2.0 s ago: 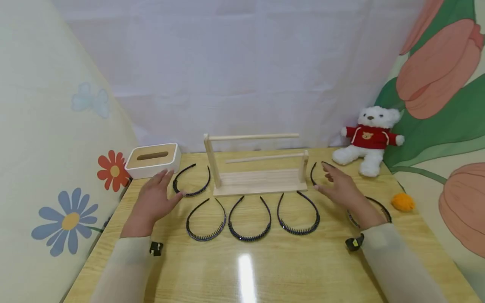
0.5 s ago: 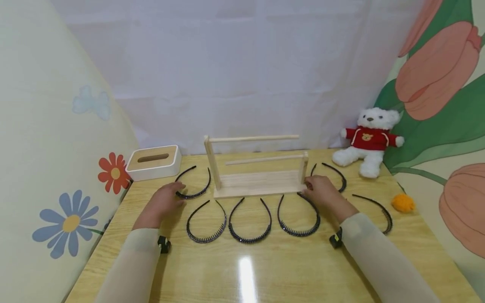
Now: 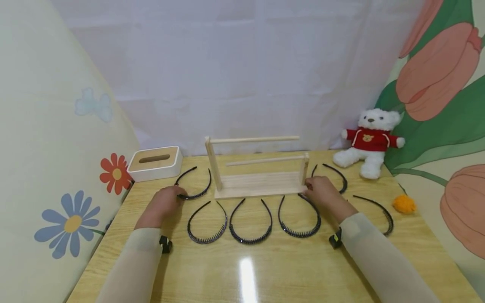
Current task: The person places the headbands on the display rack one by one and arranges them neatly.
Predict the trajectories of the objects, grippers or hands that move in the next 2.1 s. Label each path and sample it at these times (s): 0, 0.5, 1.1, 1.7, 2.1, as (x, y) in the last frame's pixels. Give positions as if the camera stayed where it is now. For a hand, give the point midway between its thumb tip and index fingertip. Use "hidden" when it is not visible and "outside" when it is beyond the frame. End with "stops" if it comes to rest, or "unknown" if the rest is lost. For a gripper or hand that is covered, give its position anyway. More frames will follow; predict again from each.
black toothed headband: (192, 197) (190, 199) (180, 179) (171, 180) (168, 161)
left hand: (171, 196) (169, 198) (167, 180) (161, 168) (154, 154)

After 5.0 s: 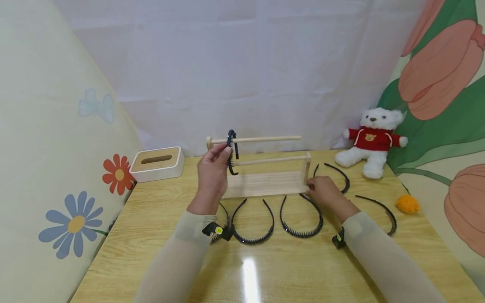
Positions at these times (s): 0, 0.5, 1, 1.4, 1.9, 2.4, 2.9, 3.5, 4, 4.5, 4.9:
blue rhinestone headband: (214, 240) (214, 240) (214, 240) (214, 240) (214, 240) (207, 239) (206, 233) (185, 202) (177, 191) (163, 157) (168, 135)
left hand: (215, 146) (214, 146) (213, 146) (205, 168) (201, 221) (190, 235) (186, 235) (175, 193) (165, 181) (152, 148) (155, 124)

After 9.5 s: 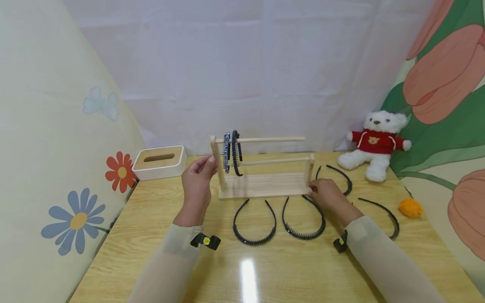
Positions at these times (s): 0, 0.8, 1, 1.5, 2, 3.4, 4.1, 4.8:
dark beaded headband: (254, 242) (254, 242) (254, 242) (254, 242) (254, 242) (254, 243) (255, 217) (342, 147)
left hand: (200, 157) (208, 190) stops
right hand: (293, 192) (292, 191) (293, 192) (291, 190) (292, 189) (255, 235) (255, 222) (328, 164)

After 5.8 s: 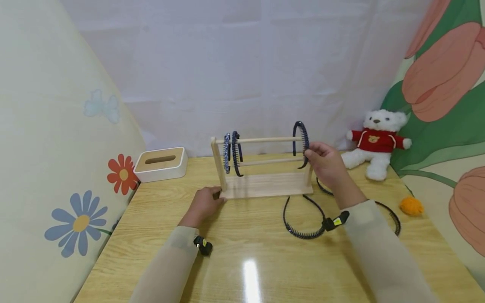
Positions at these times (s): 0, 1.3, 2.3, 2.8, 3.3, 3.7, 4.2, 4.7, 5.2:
dark beaded headband: (306, 141) (254, 150) (250, 153) stops
dark toothed headband with sparkles: (305, 236) (305, 236) (305, 236) (305, 236) (305, 236) (306, 235) (301, 235) (271, 223) (326, 174)
right hand: (288, 149) (236, 158) (237, 158) (243, 159) (276, 202) (301, 226) (299, 229) (273, 229) (312, 176)

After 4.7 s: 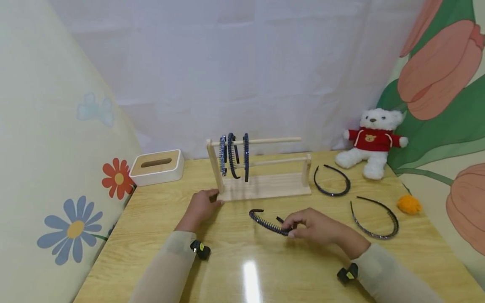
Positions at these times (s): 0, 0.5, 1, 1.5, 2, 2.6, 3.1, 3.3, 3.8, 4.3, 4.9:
dark toothed headband with sparkles: (268, 225) (323, 174) (341, 132) (309, 139) (273, 150) (262, 151) stops
right hand: (270, 231) (309, 177) (327, 135) (295, 140) (259, 149) (247, 149) (246, 149) (246, 149) (247, 149) (247, 149) (290, 170)

